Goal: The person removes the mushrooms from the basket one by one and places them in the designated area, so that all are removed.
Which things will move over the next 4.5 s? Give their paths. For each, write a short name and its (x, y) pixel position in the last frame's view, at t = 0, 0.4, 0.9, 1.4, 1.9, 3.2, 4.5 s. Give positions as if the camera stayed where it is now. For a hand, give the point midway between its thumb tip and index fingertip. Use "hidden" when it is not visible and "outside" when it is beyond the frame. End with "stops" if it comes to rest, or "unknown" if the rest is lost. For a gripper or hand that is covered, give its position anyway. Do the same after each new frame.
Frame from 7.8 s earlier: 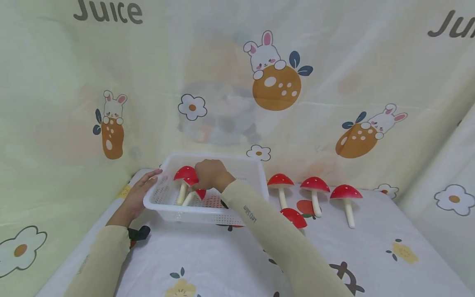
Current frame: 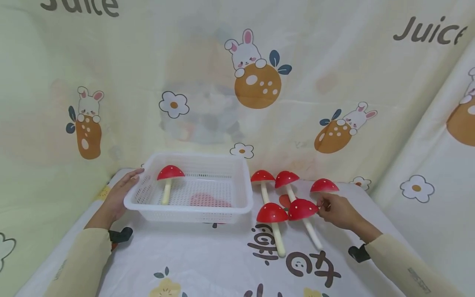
red-capped toy mushroom: (169, 180) (169, 180) (169, 180) (169, 180) (169, 180) (174, 166) (346, 217)
right hand: (322, 209) (325, 216) (321, 203) (225, 170) (185, 170) (196, 161) (368, 217)

